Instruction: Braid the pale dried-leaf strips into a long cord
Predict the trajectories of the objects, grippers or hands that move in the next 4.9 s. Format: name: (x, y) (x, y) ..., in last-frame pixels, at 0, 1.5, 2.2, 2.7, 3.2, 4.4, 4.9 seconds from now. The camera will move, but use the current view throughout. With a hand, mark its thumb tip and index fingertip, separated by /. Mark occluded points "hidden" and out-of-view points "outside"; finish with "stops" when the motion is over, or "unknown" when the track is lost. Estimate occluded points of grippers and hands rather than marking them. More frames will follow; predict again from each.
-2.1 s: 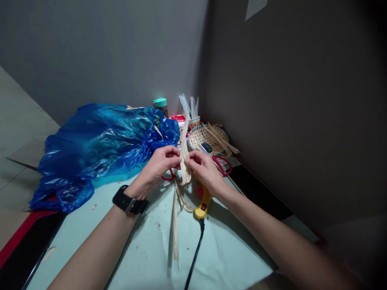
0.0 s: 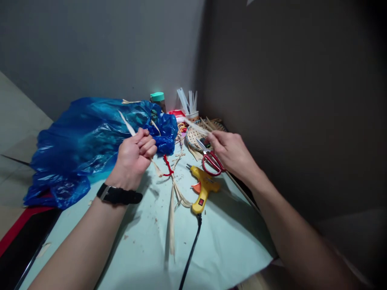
thin pale dried-leaf strip: (139, 143) (180, 178) (177, 171) (177, 174) (178, 172) (178, 173) (179, 167)
long pale dried-leaf strip: (206, 133) (224, 145) stops
left hand: (145, 130)/(146, 134) (171, 187)/(169, 187) (168, 178)/(170, 185) (169, 178)/(171, 183) (175, 181)/(170, 182) (171, 180)/(176, 178) (172, 181)/(173, 180)
right hand: (209, 137)/(208, 148) (175, 189)/(174, 188) (181, 184)/(181, 190) (180, 185)/(184, 189) (181, 185)/(181, 188) (174, 185)/(174, 181) (177, 184)/(174, 175)

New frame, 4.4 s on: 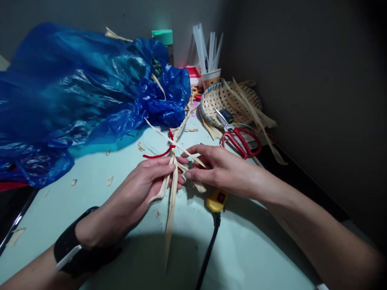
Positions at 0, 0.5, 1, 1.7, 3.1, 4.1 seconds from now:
thin pale dried-leaf strip: (191, 156) (195, 148) (184, 154) (180, 154) (184, 155) (186, 151)
left hand: (181, 166)/(188, 162) (181, 166)/(183, 165) (181, 155)/(179, 166) (174, 155)/(173, 159) (197, 184)/(193, 177) (184, 159)/(183, 168)
right hand: (186, 173)/(183, 166) (191, 174)/(185, 159) (189, 181)/(189, 178) (191, 172)/(172, 163) (179, 161)/(189, 173) (186, 168)/(172, 166)

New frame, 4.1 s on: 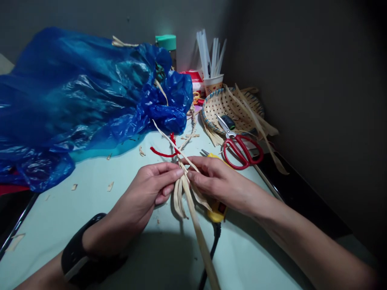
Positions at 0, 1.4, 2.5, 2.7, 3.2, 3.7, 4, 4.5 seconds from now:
thin pale dried-leaf strip: (187, 160) (187, 158) (185, 169) (187, 165) (190, 162) (182, 161) (185, 159) (186, 164)
left hand: (185, 168)/(184, 176) (185, 172)/(193, 175) (183, 174)/(180, 175) (184, 176)/(180, 174) (184, 174)/(181, 168) (187, 177)/(179, 170) (181, 178)/(178, 183) (189, 202)/(188, 213)
right hand: (187, 178)/(173, 175) (180, 169)/(178, 177) (175, 186)/(190, 185) (180, 181)/(194, 186) (186, 172)/(189, 180) (179, 170)/(186, 180) (185, 170)/(192, 181) (184, 175)/(181, 189)

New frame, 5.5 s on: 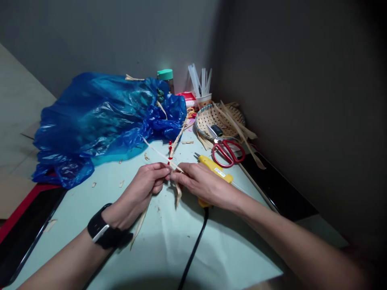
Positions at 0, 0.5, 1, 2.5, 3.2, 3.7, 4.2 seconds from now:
thin pale dried-leaf strip: (176, 167) (181, 179) (181, 190) (173, 213) (186, 232) (194, 222) (212, 224)
left hand: (173, 170)/(172, 174) (168, 166)/(166, 175) (171, 170)/(173, 171) (173, 171)/(172, 169) (176, 174)/(177, 169) (176, 176)/(176, 168) (168, 176)/(167, 171)
right hand: (174, 173)/(182, 184) (185, 183)/(189, 188) (194, 212)/(196, 221) (177, 182)/(184, 183) (173, 191)/(170, 192) (167, 171)/(173, 170) (171, 175)/(177, 186)

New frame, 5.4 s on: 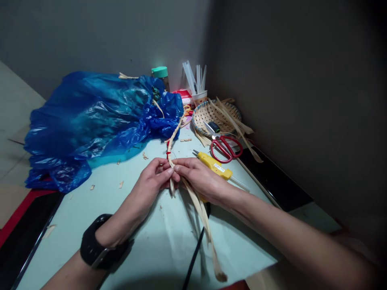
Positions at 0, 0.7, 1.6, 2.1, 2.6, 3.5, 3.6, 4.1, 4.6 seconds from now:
left hand: (177, 168)/(174, 165) (176, 174)/(175, 179) (175, 172)/(173, 170) (171, 174)/(171, 173) (179, 187)/(179, 199) (179, 175)/(182, 177) (178, 174)/(178, 177) (174, 170)/(173, 181) (176, 172)/(174, 177)
right hand: (172, 169)/(173, 178) (185, 178)/(181, 177) (172, 168)/(174, 180) (173, 173)/(177, 185) (176, 173)/(179, 186) (177, 178)/(176, 190) (178, 180)/(179, 191) (173, 179)/(182, 188) (234, 130)/(235, 133)

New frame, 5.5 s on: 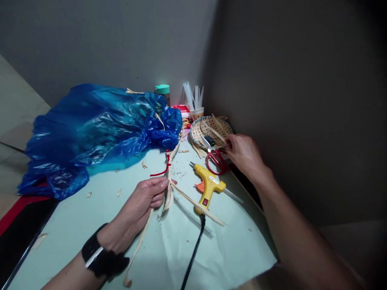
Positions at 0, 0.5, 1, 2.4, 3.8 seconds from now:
long pale dried-leaf strip: (230, 146) (207, 218) (202, 226) (196, 247) (203, 242)
left hand: (174, 181)/(171, 187) (172, 180)/(175, 185) (174, 181)/(179, 183) (176, 185)/(176, 192) (175, 187)/(172, 179)
right hand: (228, 146)/(227, 147) (194, 195)/(202, 203) (193, 204)/(203, 215) (176, 202)/(175, 205) (171, 192)/(168, 183)

